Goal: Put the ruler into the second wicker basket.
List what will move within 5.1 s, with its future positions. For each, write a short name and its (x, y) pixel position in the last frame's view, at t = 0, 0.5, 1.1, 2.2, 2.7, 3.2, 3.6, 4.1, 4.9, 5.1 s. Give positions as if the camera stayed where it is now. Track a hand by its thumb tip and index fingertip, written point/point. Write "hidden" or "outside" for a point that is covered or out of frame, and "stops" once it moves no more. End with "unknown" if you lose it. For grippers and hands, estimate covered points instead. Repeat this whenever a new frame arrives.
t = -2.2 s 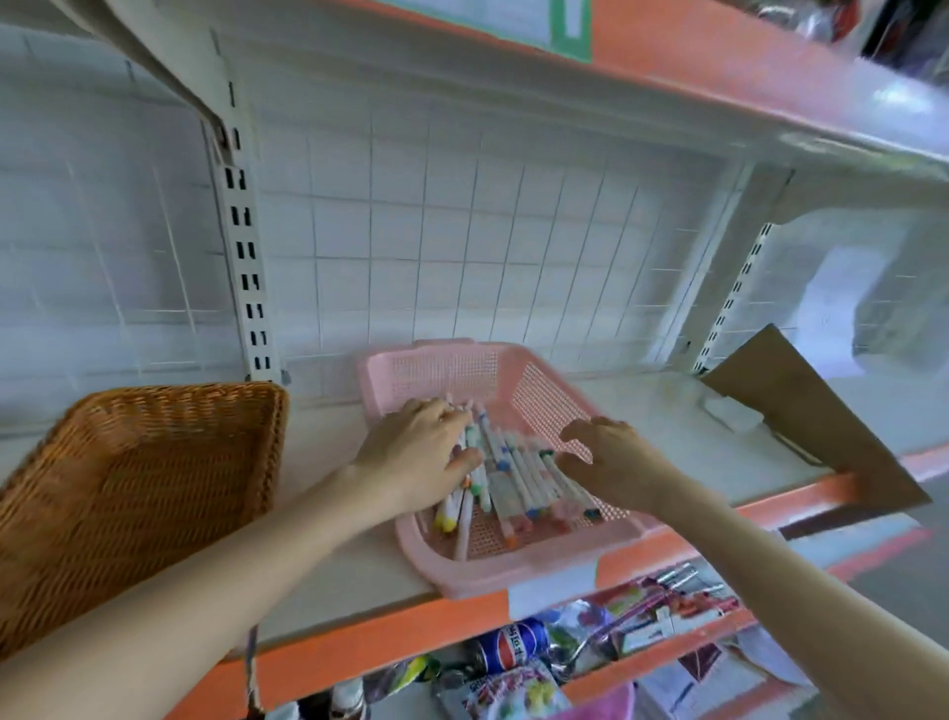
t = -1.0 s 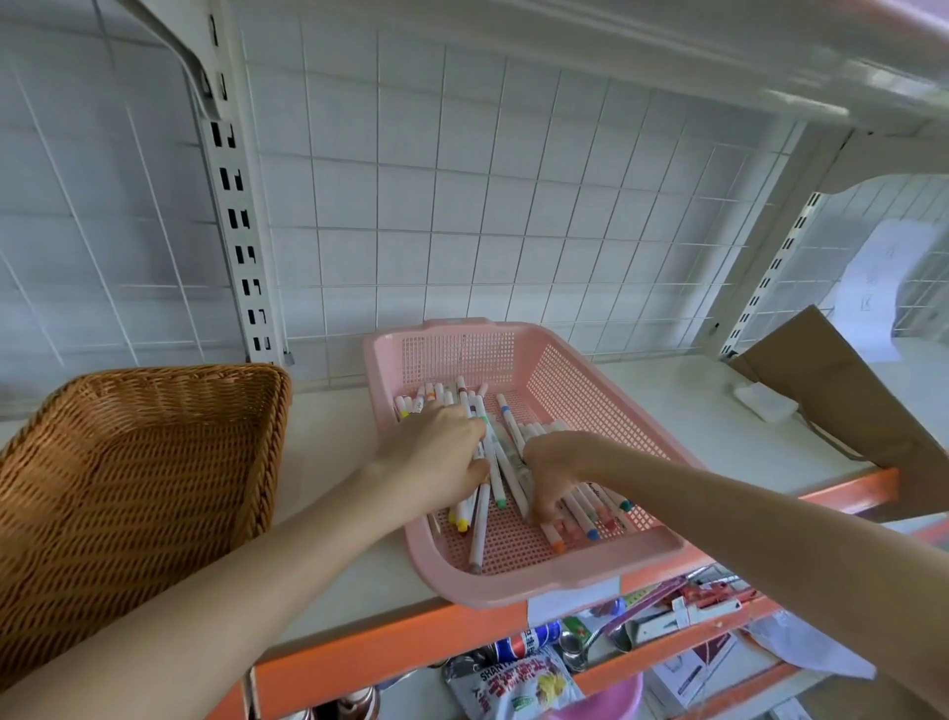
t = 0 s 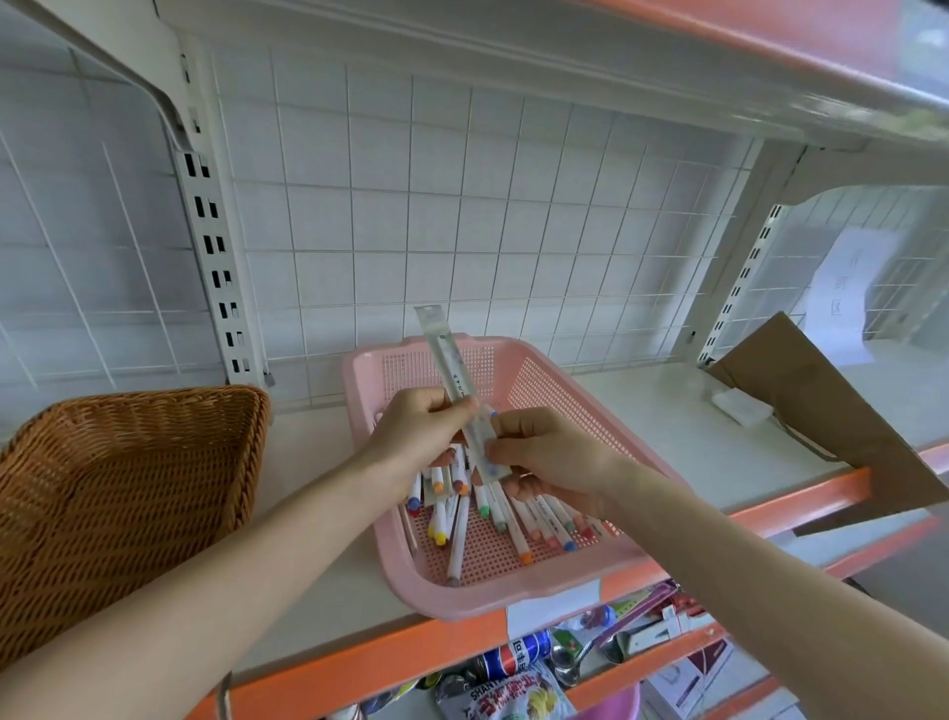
ruler in clear sleeve: (463, 393) (348, 387) (302, 385) (350, 377) outside hidden outside outside outside hidden
ruler in clear sleeve: hidden hidden (454, 451) (456, 396) (231, 390) outside outside outside outside outside
left hand: (472, 394)/(479, 416) (377, 389)/(392, 399) (360, 403)/(372, 413) (378, 406)/(392, 410) (136, 464)/(160, 455) outside outside outside outside outside
right hand: (484, 455)/(477, 457) (492, 431)/(482, 436) (459, 440)/(468, 432) (457, 395)/(437, 397) (232, 401)/(211, 402) outside outside outside outside outside

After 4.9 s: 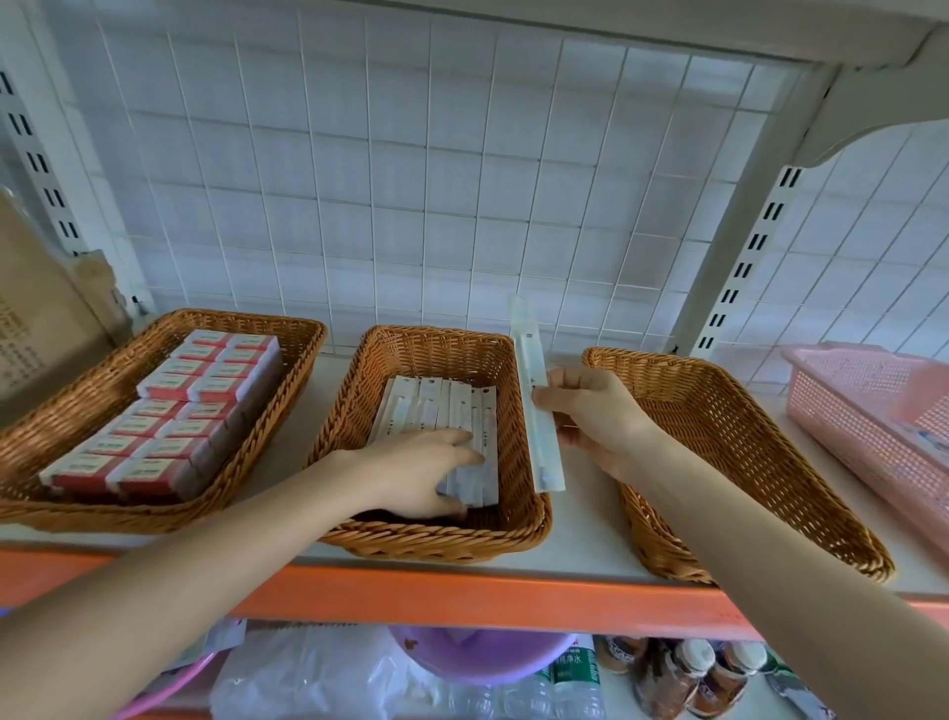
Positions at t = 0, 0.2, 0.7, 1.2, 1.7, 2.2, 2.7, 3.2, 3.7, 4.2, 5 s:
ruler in clear sleeve: (538, 404) (523, 402) (489, 404) (479, 430) (482, 441) (483, 440) hidden hidden hidden hidden hidden
ruler in clear sleeve: hidden hidden hidden hidden hidden hidden hidden hidden hidden (944, 459) outside
left hand: (469, 502)/(489, 445) (501, 424)/(503, 411) (485, 391)/(484, 394) (466, 430)/(467, 424) (471, 430)/(465, 426) (483, 505)/(481, 457) (556, 426)/(551, 372) outside/(924, 397) outside outside/(915, 424) outside/(939, 398)
right hand: (527, 396)/(527, 398) (520, 393)/(524, 396) (513, 403)/(498, 386) (503, 453)/(507, 431) (508, 458)/(506, 438) (509, 456)/(508, 436) (616, 409)/(621, 377) outside outside outside/(929, 454) outside

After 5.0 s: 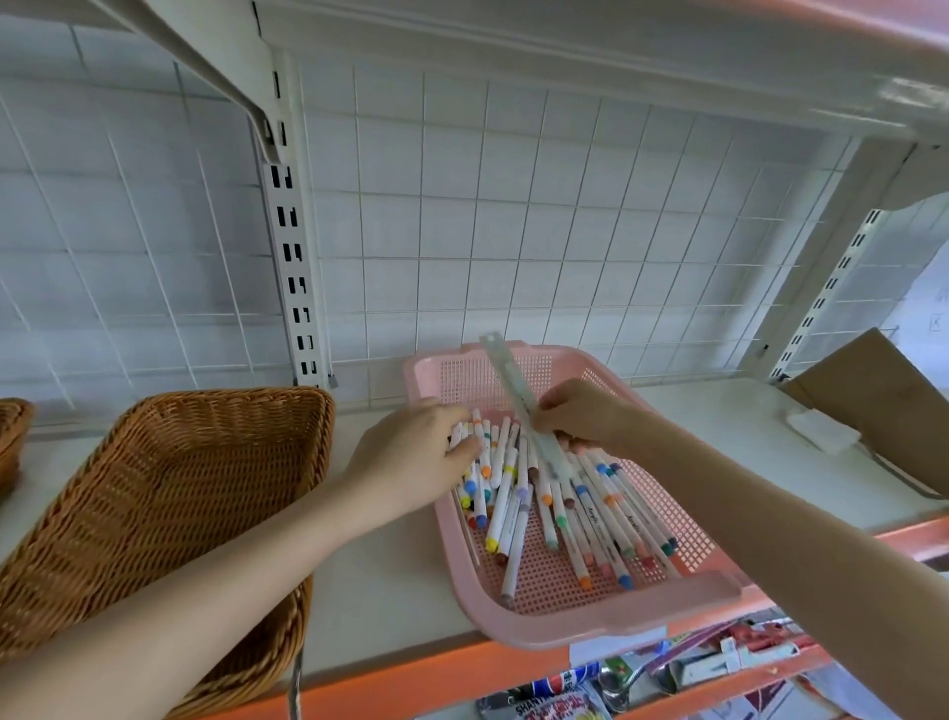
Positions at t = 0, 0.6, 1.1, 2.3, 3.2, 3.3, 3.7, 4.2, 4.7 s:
ruler in clear sleeve: (528, 405) (402, 414) (398, 421) (212, 435) outside outside outside outside outside
ruler in clear sleeve: hidden hidden hidden (308, 383) outside outside outside outside hidden
left hand: (486, 425)/(478, 406) (406, 390)/(417, 403) (397, 396)/(408, 410) (224, 419)/(236, 417) outside outside outside outside outside
right hand: (536, 428)/(533, 440) (474, 507)/(477, 529) (458, 504)/(456, 513) (312, 422)/(299, 425) outside outside outside outside outside

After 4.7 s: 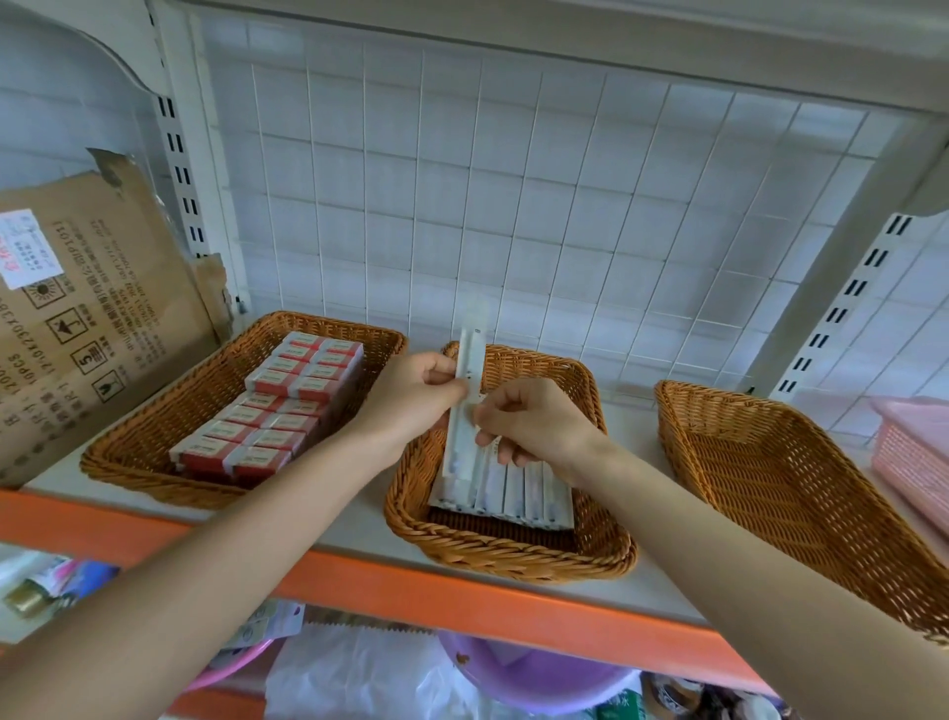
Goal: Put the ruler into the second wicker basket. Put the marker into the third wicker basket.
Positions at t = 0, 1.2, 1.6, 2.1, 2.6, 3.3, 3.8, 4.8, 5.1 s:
ruler in clear sleeve: (464, 413) (484, 447) (511, 457) hidden hidden hidden hidden hidden hidden
left hand: (465, 380)/(474, 373) (462, 430)/(439, 406) (498, 433)/(482, 395) (828, 472)/(788, 418) outside outside outside outside outside
right hand: (468, 410)/(475, 425) (504, 457)/(497, 447) (535, 424)/(535, 402) (873, 481)/(866, 442) outside outside outside outside outside

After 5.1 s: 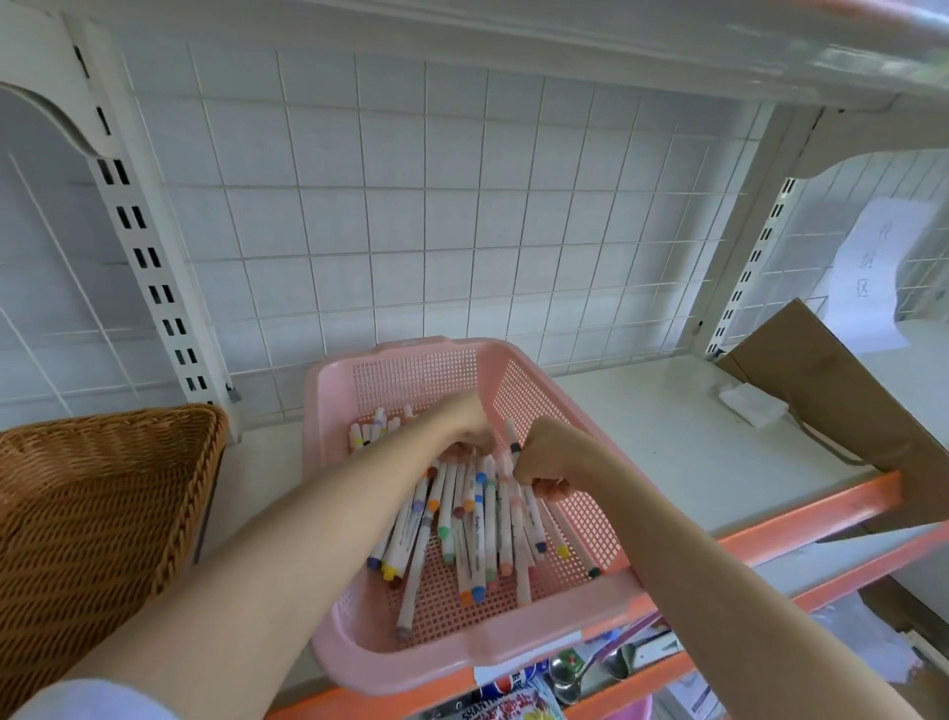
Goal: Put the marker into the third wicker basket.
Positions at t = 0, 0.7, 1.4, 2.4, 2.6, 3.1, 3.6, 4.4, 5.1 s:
white marker with blue ends: (489, 482) (416, 387) (47, 550) (15, 593) (1, 591) outside outside stops
white marker with dark blue ends: (528, 494) (504, 408) (80, 498) (57, 545) (45, 552) (44, 560) (35, 558) outside outside
left hand: (480, 445)/(480, 441) (419, 406)/(428, 400) (20, 564)/(35, 555) outside/(34, 577) outside/(12, 591) outside outside outside (262, 475)/(277, 433)
right hand: (534, 479)/(523, 468) (501, 415)/(489, 407) (70, 493)/(49, 493) (41, 540)/(22, 541) (30, 544)/(6, 546) (33, 552)/(9, 555) (20, 550)/(1, 551) outside (377, 442)/(390, 406)

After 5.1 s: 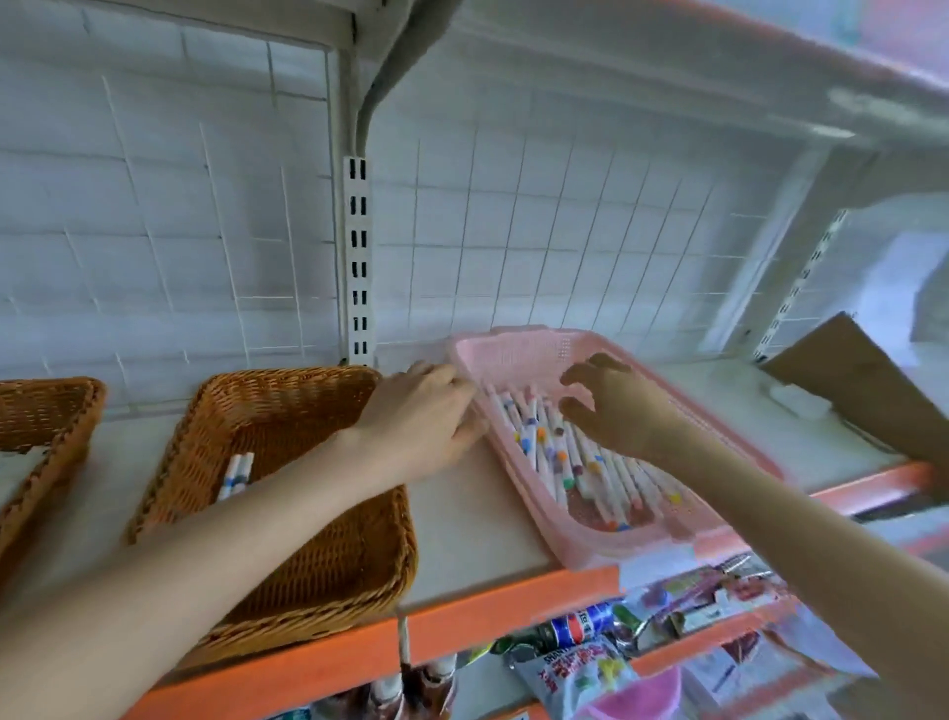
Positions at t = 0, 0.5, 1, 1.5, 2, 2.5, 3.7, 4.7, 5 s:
white marker with pale pink ends: hidden (642, 475) (647, 481) (681, 422) (690, 406) (638, 375) (261, 505) (292, 493) (284, 508)
white marker with peach ends: hidden hidden hidden hidden (604, 461) (562, 375) (179, 485) (240, 520) (245, 516)
left hand: (486, 408)/(477, 382) (611, 428)/(588, 407) (601, 438)/(583, 411) (633, 438)/(617, 435) (612, 456)/(610, 446) (566, 384)/(562, 387) (193, 482)/(183, 493) (225, 588)/(220, 537) (228, 578)/(227, 532)
right hand: (559, 393)/(555, 369) (656, 444)/(645, 423) (657, 485)/(669, 481) (678, 419)/(688, 431) (687, 406)/(692, 416) (631, 378)/(648, 388) (254, 498)/(259, 505) (290, 460)/(285, 476) (279, 473)/(279, 491)

